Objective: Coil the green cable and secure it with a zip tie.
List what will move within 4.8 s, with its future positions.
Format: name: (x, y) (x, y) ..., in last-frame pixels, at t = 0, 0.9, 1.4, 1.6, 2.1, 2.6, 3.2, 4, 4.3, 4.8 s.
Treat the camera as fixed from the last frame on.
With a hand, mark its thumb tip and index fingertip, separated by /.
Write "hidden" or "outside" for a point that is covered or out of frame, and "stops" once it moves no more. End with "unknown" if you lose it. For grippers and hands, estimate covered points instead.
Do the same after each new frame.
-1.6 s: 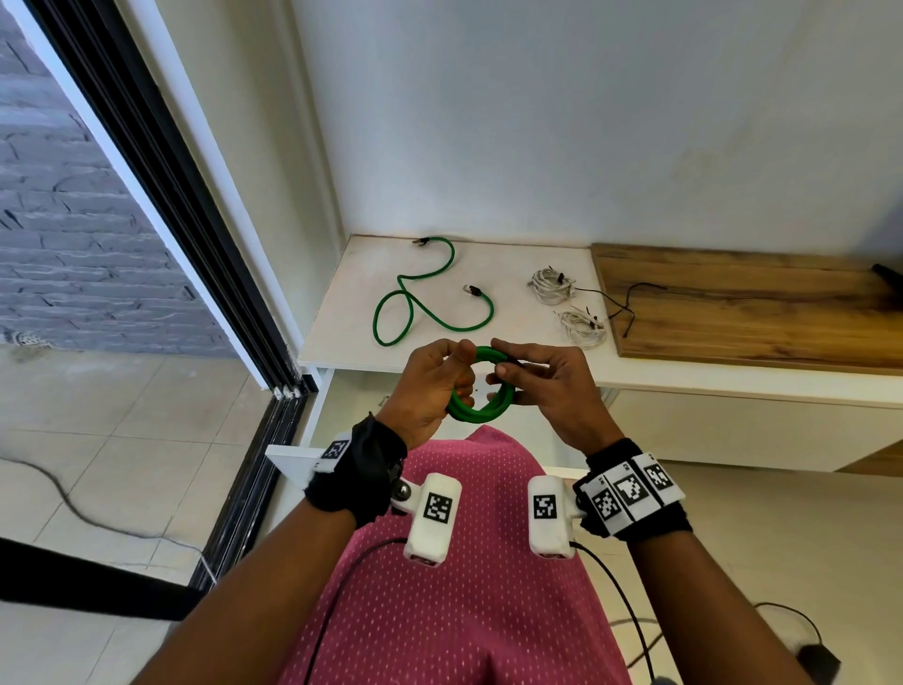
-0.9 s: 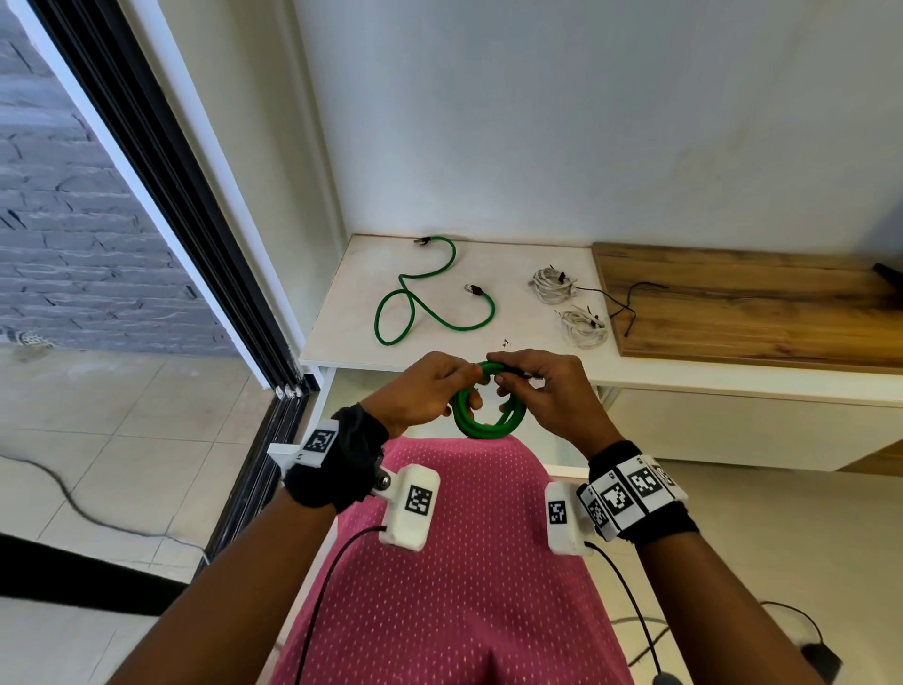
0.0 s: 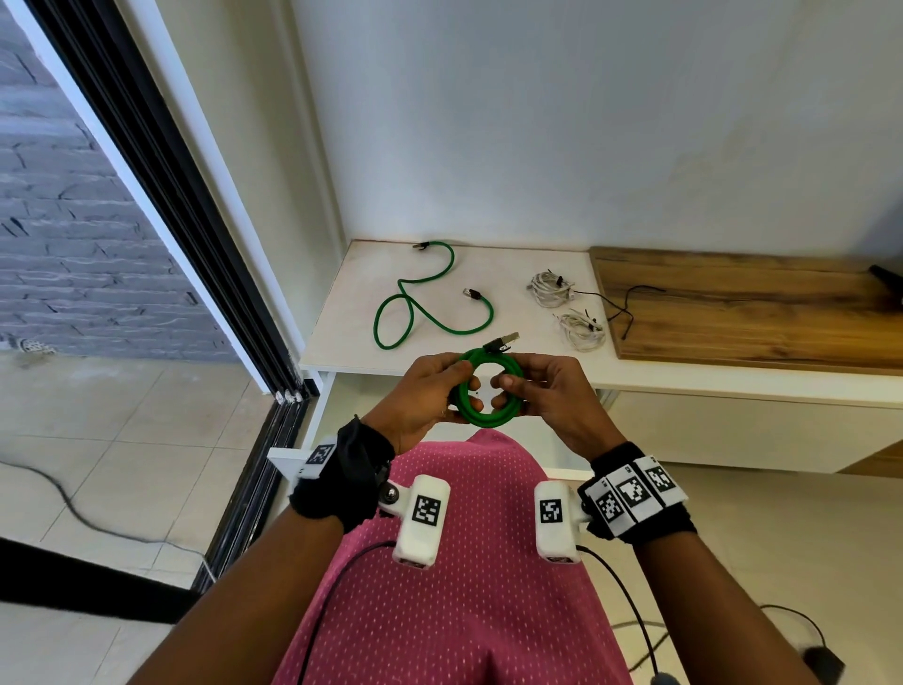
green network cable: (488, 387) (472, 375) (466, 380) (475, 376) (493, 385) (487, 383) (486, 383) (490, 387) (489, 387) (498, 388)
left hand: (467, 360)/(486, 363) (450, 357)/(470, 359) (436, 340)/(467, 351) (425, 324)/(474, 346) (476, 357)/(485, 374) (491, 384)/(501, 360) (459, 357)/(479, 373) (457, 337)/(486, 364) (459, 351)/(483, 374) (446, 360)/(471, 366)
right hand: (503, 381)/(498, 355) (480, 408)/(473, 386) (484, 416)/(479, 404) (495, 371)/(510, 340) (502, 356)/(489, 352) (511, 346)/(487, 356) (505, 350)/(481, 359) (496, 361)/(490, 338) (501, 373)/(490, 366) (521, 360)/(503, 345)

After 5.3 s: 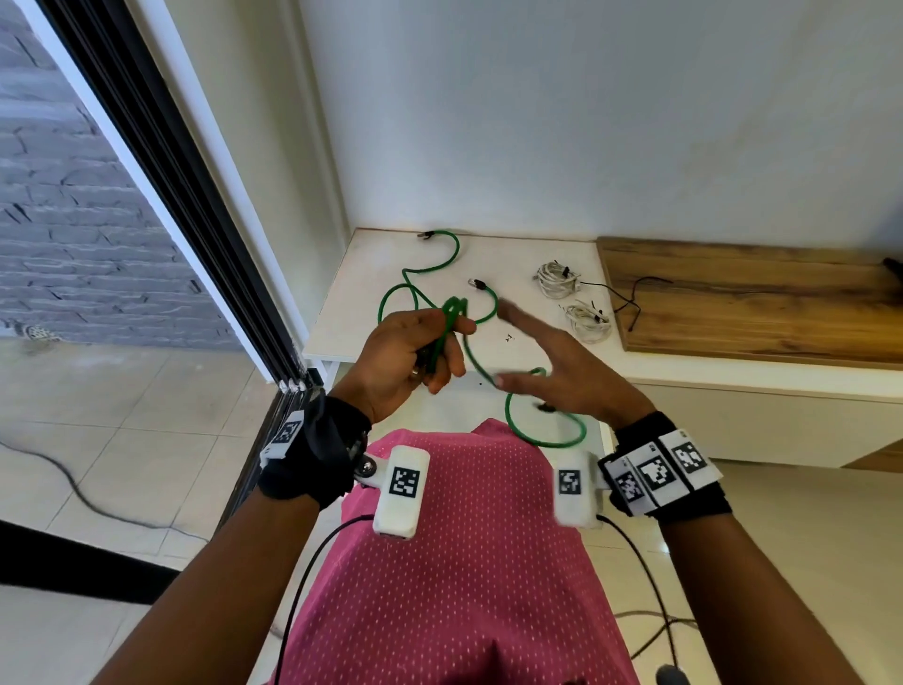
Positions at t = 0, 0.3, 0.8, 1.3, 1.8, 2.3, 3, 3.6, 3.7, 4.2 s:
green network cable: (471, 356) (449, 351) (475, 360) (450, 367) (483, 358) (476, 376) (443, 369) (474, 361) (476, 363) (461, 374)
left hand: (435, 317)/(466, 332) (429, 316)/(481, 328) (468, 357)/(501, 366) (457, 332)/(470, 338) (471, 337)/(498, 368) (434, 336)/(468, 354) (436, 311)/(462, 315) (462, 339)/(494, 372) (451, 331)/(489, 355) (454, 349)/(478, 351)
right hand: (503, 384)/(497, 310) (488, 341)/(476, 360) (508, 318)/(510, 350) (474, 398)/(468, 383) (513, 331)/(507, 332) (517, 341)/(512, 370) (483, 431)/(467, 412) (480, 334)/(506, 341) (492, 339)/(493, 352) (499, 359)/(492, 345)

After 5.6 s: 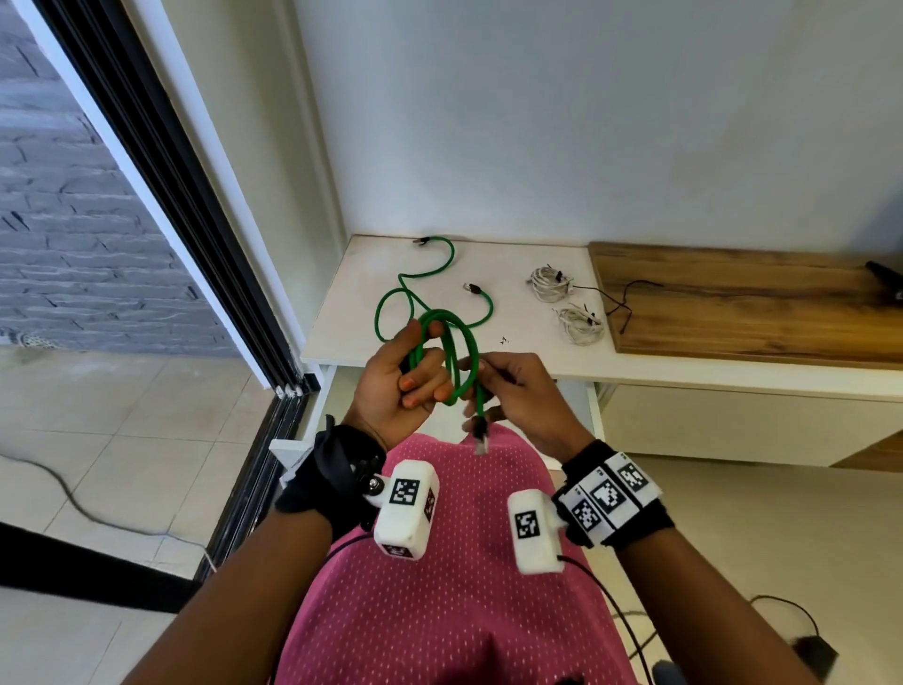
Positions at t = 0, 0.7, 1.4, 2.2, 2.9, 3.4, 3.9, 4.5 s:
green network cable: (449, 356) (469, 373) (484, 393) (517, 365) (512, 334) (520, 328) (515, 342) (501, 362)
black zip tie: (626, 285) (626, 285) (626, 285) (626, 285) (625, 281) (631, 254) (515, 291) (639, 334)
left hand: (423, 322)/(447, 336) (447, 362)/(457, 376) (451, 358)/(473, 372) (500, 340)/(511, 339) (496, 315)/(501, 312) (502, 308)/(509, 305) (493, 319)/(501, 312) (479, 328)/(489, 319)
right hand: (479, 368)/(462, 372) (493, 350)/(474, 352) (495, 361)/(481, 337) (542, 350)/(540, 333) (608, 306)/(623, 313) (626, 277)/(628, 283) (552, 352)/(552, 339) (547, 342)/(548, 334)

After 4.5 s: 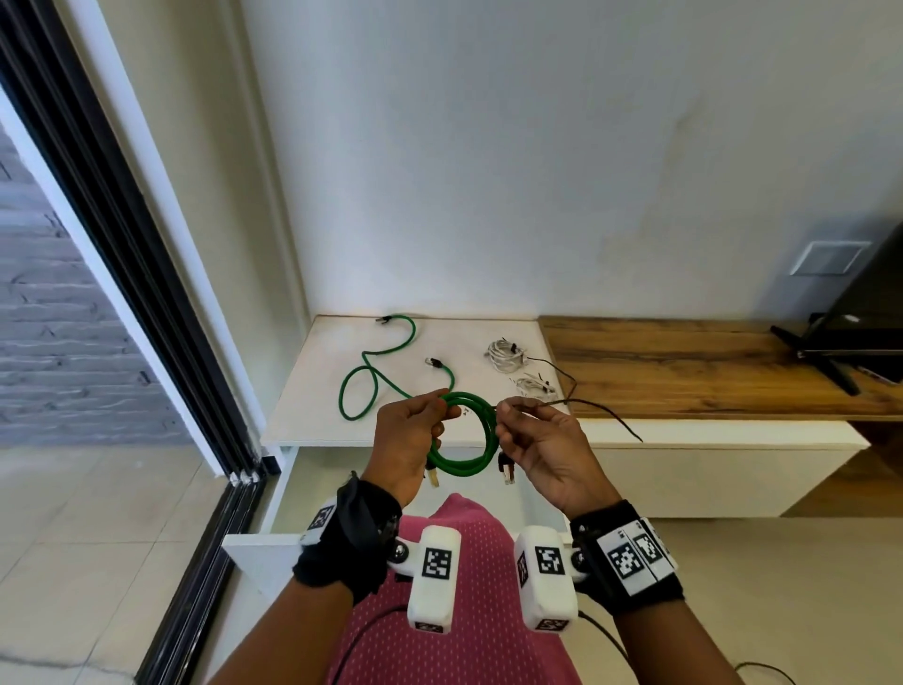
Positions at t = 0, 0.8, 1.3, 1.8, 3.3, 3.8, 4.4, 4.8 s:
green network cable: (461, 434) (464, 432) (470, 429) (473, 439) (445, 452) (450, 454) (456, 460) (461, 466)
black zip tie: (578, 403) (551, 424) (535, 436) hidden (461, 412) (455, 444) (471, 437) (488, 428)
left hand: (439, 403)/(448, 394) (453, 396)/(465, 392) (442, 390)/(458, 393) (454, 399)/(467, 409) (438, 411)/(437, 401) (450, 417)/(449, 403) (468, 430)/(446, 399) (479, 442)/(463, 408)
right hand: (501, 413)/(502, 405) (477, 416)/(474, 411) (476, 426)/(475, 425) (487, 411)/(486, 413) (472, 403)/(459, 405) (464, 423)/(459, 447) (473, 419)/(474, 434) (487, 412)/(483, 417)

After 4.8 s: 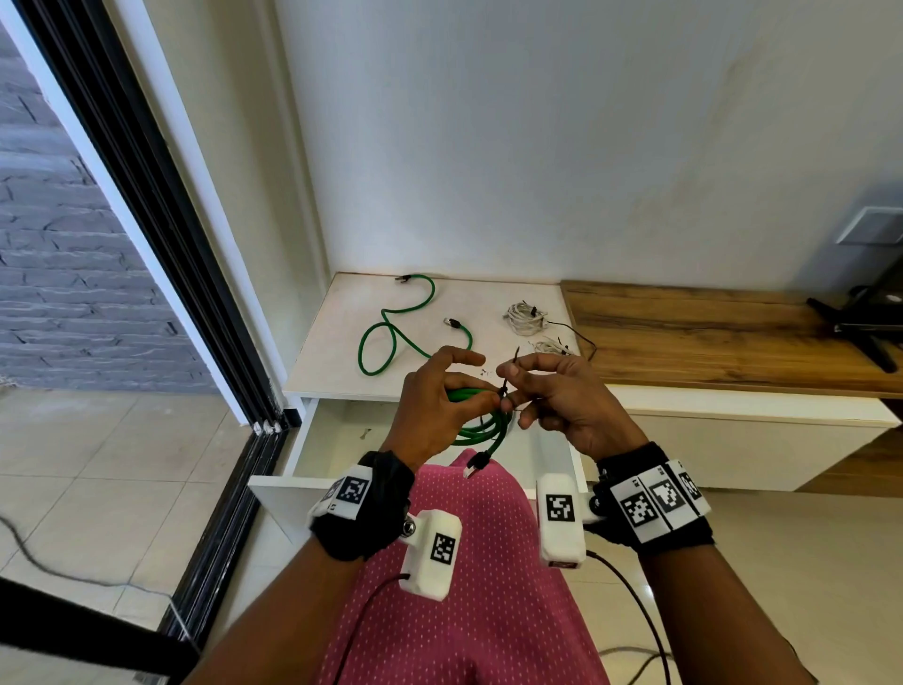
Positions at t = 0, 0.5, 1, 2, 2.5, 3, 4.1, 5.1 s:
green network cable: (478, 418) (461, 430) (463, 436) (439, 412) (453, 405) (464, 379) (456, 403) (465, 411)
black zip tie: (508, 380) (516, 361) (517, 357) (441, 408) (447, 416) (447, 389) (459, 377) (456, 417)
left hand: (497, 395)/(483, 361) (484, 404)/(489, 390) (491, 396)/(492, 396) (442, 379)/(441, 388) (455, 375)/(453, 361) (455, 350)/(464, 334) (444, 367)/(452, 358) (462, 382)/(470, 364)
right hand: (507, 366)/(503, 371) (527, 333)/(528, 335) (527, 310)/(524, 313) (449, 429)/(449, 430) (488, 360)/(465, 367) (479, 343)/(460, 358) (461, 368)/(459, 365) (480, 389)/(462, 392)

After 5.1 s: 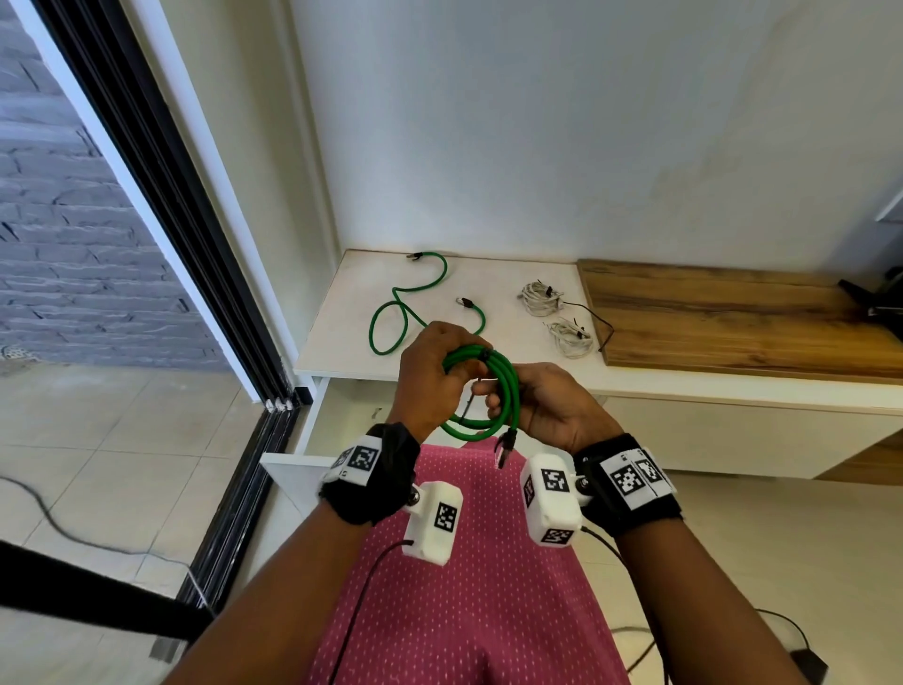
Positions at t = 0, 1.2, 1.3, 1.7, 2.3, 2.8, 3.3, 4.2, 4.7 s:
green network cable: (480, 394) (476, 422) (475, 421) (476, 418) (477, 421) (474, 424) (474, 424) (472, 409) (474, 421)
black zip tie: (470, 400) (498, 380) (496, 378) (492, 381) (493, 384) (494, 392) (498, 394) (494, 377) (495, 390)
left hand: (476, 364)/(486, 345) (481, 385)/(488, 371) (480, 383)/(485, 370) (480, 380)/(483, 367) (485, 387)/(485, 370) (486, 397)/(486, 378) (489, 398)/(490, 378) (486, 384)/(487, 362) (489, 397)/(489, 375)
right hand: (496, 372)/(477, 375) (502, 375)/(498, 361) (507, 374)/(499, 363) (509, 379)/(503, 369) (506, 389)/(501, 377) (505, 389)/(507, 357) (507, 395)/(516, 357) (497, 379)/(514, 361) (508, 385)/(508, 366)

